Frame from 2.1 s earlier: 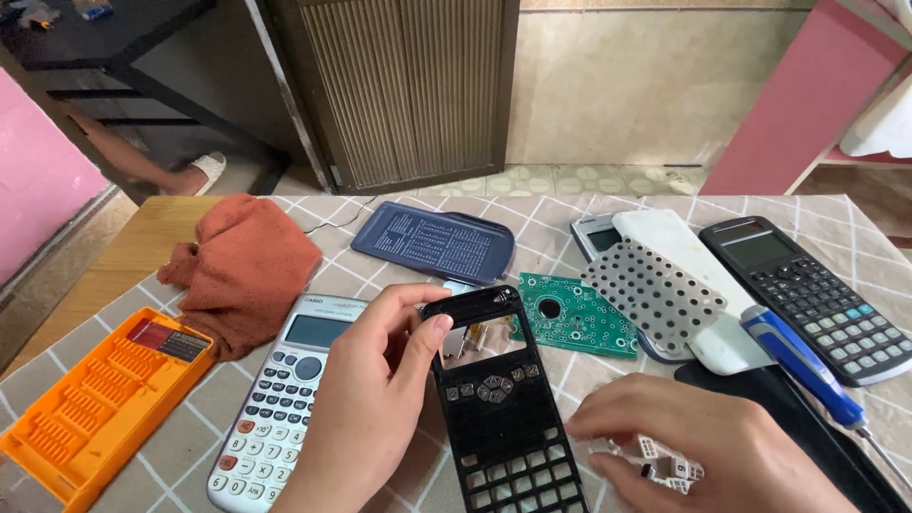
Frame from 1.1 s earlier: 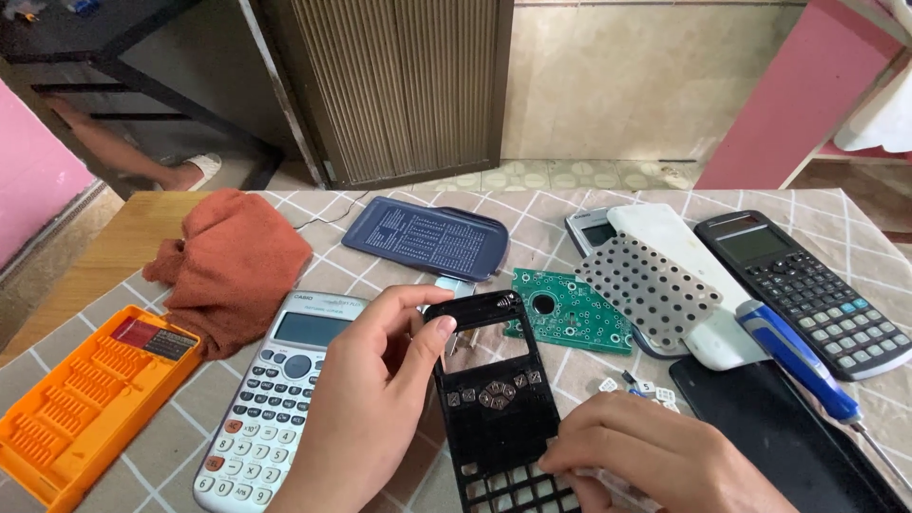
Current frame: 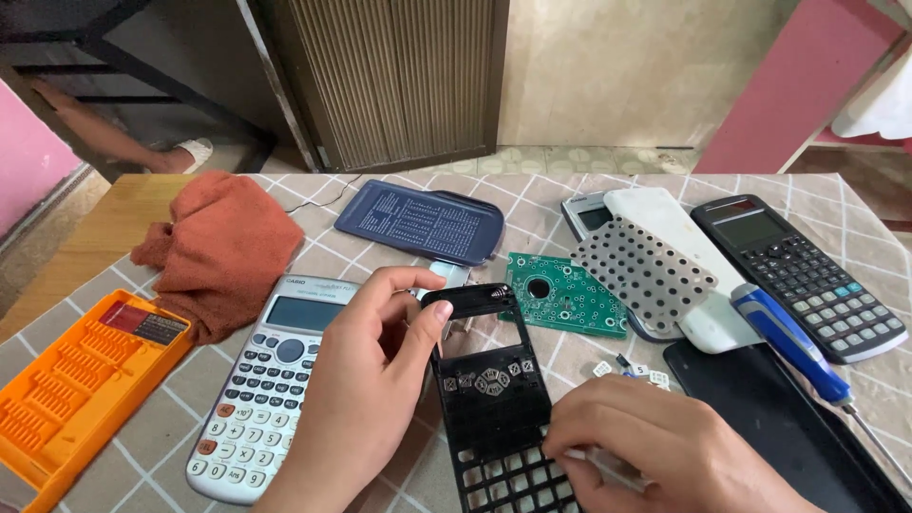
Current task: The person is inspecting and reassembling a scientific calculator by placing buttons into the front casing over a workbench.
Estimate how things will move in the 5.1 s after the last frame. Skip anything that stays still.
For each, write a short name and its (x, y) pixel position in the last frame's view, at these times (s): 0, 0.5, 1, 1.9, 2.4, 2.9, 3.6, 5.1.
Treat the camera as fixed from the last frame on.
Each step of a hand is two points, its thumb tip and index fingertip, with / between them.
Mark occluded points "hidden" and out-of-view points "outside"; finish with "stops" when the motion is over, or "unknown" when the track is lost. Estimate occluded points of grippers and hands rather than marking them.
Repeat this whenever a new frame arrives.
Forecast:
black calculator front casing: (497, 406) (502, 404) (504, 402) (503, 398) (505, 397) (503, 392) (454, 369) (509, 393)
small white calculator key: (542, 450) (536, 455) (540, 452) (537, 448) (525, 453) (539, 439) (488, 410) hidden
left hand: (443, 305)/(449, 291) (448, 307)/(451, 290) (447, 306)/(451, 287) (442, 301)/(448, 281) (445, 302)/(454, 283) (439, 300)/(448, 284) (381, 267)/(393, 256) (446, 301)/(445, 279)
right hand: (572, 448)/(555, 455) (549, 454)/(544, 462) (567, 434)/(562, 424) (555, 460)/(545, 459) (546, 468)/(526, 485) (563, 423)/(554, 427) (561, 444)/(569, 480) (537, 458)/(530, 453)

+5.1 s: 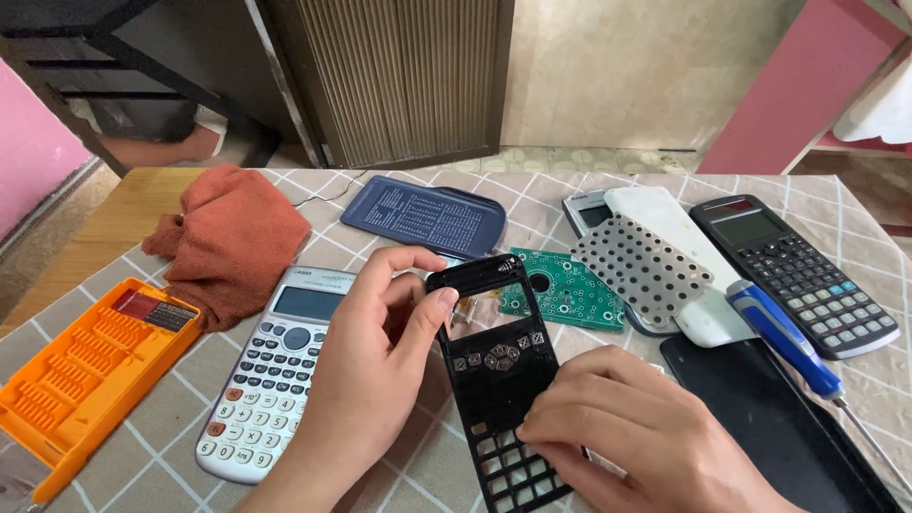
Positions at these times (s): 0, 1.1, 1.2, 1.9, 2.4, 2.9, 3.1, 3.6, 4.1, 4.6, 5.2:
small white calculator key: hidden hidden hidden hidden hidden (602, 403) (583, 426) (580, 463) (599, 369) (568, 397) (563, 423)
right hand: (535, 441)/(528, 436) (550, 429)/(550, 429) (543, 432)/(544, 442) (548, 446)/(532, 446) (607, 408)/(594, 380) (594, 409)/(564, 391) (585, 432)/(557, 409) (588, 480)/(571, 400) (608, 390)/(619, 350) (574, 412)/(576, 377) (569, 423)/(556, 394)

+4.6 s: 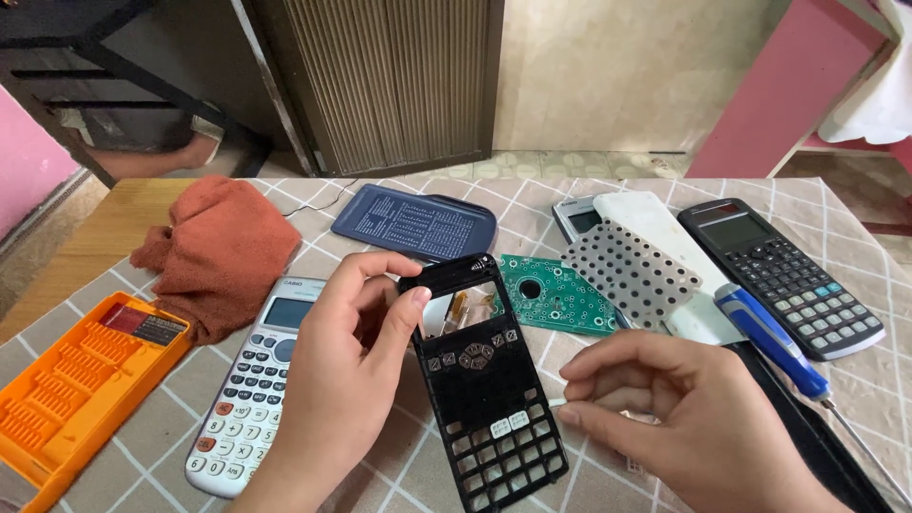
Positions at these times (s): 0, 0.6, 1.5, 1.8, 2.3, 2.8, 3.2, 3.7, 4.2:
black calculator front casing: (484, 379) (487, 381) (491, 383) (490, 378) (505, 385) (480, 380) (488, 388) (499, 396) (498, 393)
small white calculator key: (519, 420) (521, 421) (525, 426) (528, 418) (543, 428) (515, 423) (523, 430) (535, 440) (535, 437)
small white calculator key: (500, 427) (503, 430) (506, 433) (509, 427) (522, 436) (497, 431) (505, 437) (516, 447) (515, 444)
small white calculator key: (557, 403) (552, 430) (547, 417) (547, 411) (557, 420) (536, 417) (544, 422) (554, 433) (554, 430)
small white calculator key: hidden hidden hidden hidden hidden (597, 400) (597, 400) (582, 398) (559, 411)
left hand: (422, 292)/(423, 278) (425, 294)/(426, 279) (427, 295)/(429, 277) (418, 291)/(418, 275) (433, 299)/(426, 281) (416, 290)/(425, 262) (425, 299)/(436, 275) (440, 306)/(445, 284) (440, 304)/(444, 282)
right hand: (563, 418)/(566, 382) (558, 429)/(544, 401) (553, 416)/(551, 370) (552, 415)/(547, 348) (556, 421)/(547, 357) (614, 354)/(610, 329) (602, 403)/(580, 379) (582, 408)/(558, 382) (569, 421)/(546, 377)

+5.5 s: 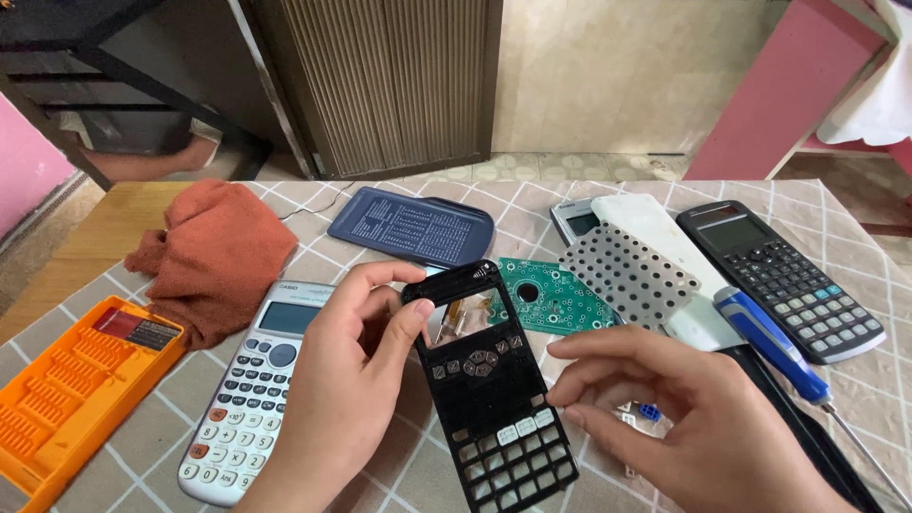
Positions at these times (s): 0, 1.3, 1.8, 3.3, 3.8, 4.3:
right hand: (569, 412)/(550, 356) (539, 444)/(534, 426) (583, 404)/(571, 394) (575, 436)/(556, 426) (524, 467)/(505, 443) (523, 468)/(507, 450)

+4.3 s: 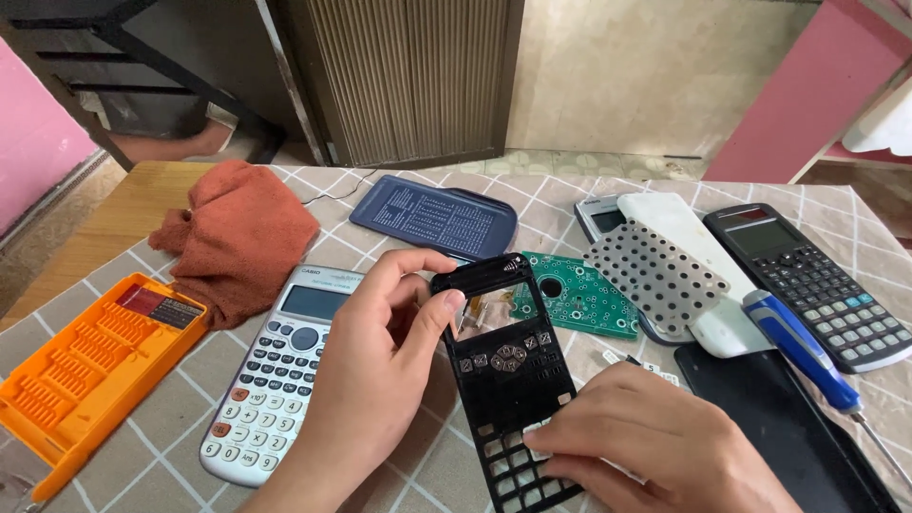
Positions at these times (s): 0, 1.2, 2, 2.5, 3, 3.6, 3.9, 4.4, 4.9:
black calculator front casing: (513, 380) (515, 381) (515, 384) (516, 382) (511, 386) (516, 386) (522, 388) (527, 398) (526, 398)
small white calculator key: (532, 429) (532, 431) (535, 433) (534, 433) (529, 438) (536, 437) (539, 441) stops
small white calculator key: hidden (558, 441) (559, 444) (560, 444) (554, 448) (560, 449) (563, 453) stops
small white calculator key: (540, 452) (539, 450) (540, 452) (539, 452) (536, 457) (541, 456) (544, 460) (547, 473) (546, 470)
small white calculator key: (611, 356) (613, 355) (589, 389) (613, 384) (593, 394) (575, 418) (569, 438) (537, 453) (519, 462)
left hand: (454, 292)/(460, 272) (454, 294)/(457, 270) (455, 294)/(459, 272) (455, 294)/(459, 272) (455, 294)/(459, 275) (458, 297)/(462, 277) (461, 301)/(466, 281) (473, 306)/(478, 287) (473, 304)/(476, 286)
right hand: (546, 463)/(531, 444) (621, 365)/(616, 356) (604, 390)/(600, 366) (625, 395)/(620, 348) (608, 413)/(618, 369) (581, 428)/(575, 414) (583, 446)/(573, 448) (548, 459)/(535, 450) (533, 471)/(526, 466)

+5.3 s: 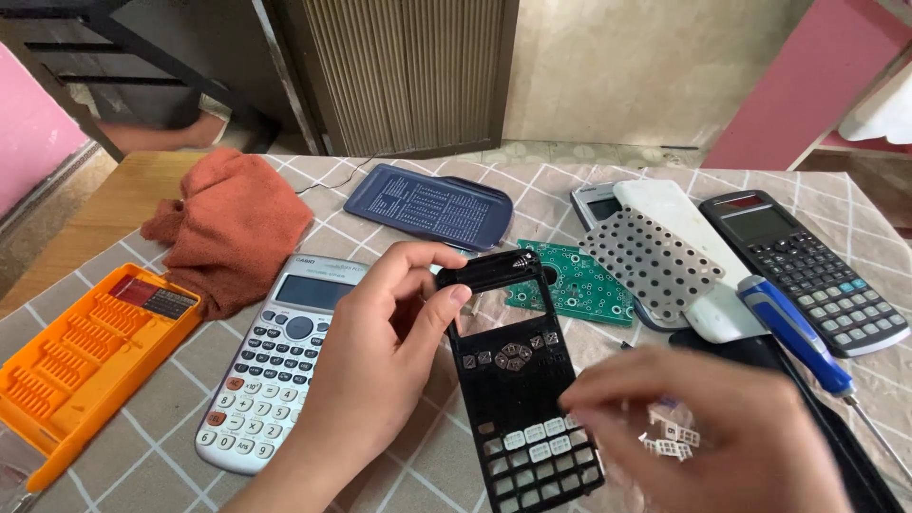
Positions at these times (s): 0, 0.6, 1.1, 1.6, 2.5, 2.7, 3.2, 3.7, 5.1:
small white calculator key: hidden (633, 381) (618, 388) (604, 391) (552, 406) (520, 445) (490, 436) hidden (501, 442)
right hand: (583, 408)/(569, 402) (635, 390)/(614, 356) (631, 395)/(606, 353) (624, 392)/(583, 377) (565, 417)/(562, 391) (524, 443)/(518, 443) (516, 451)/(484, 455) (514, 454)/(486, 459) (633, 354)/(614, 339)

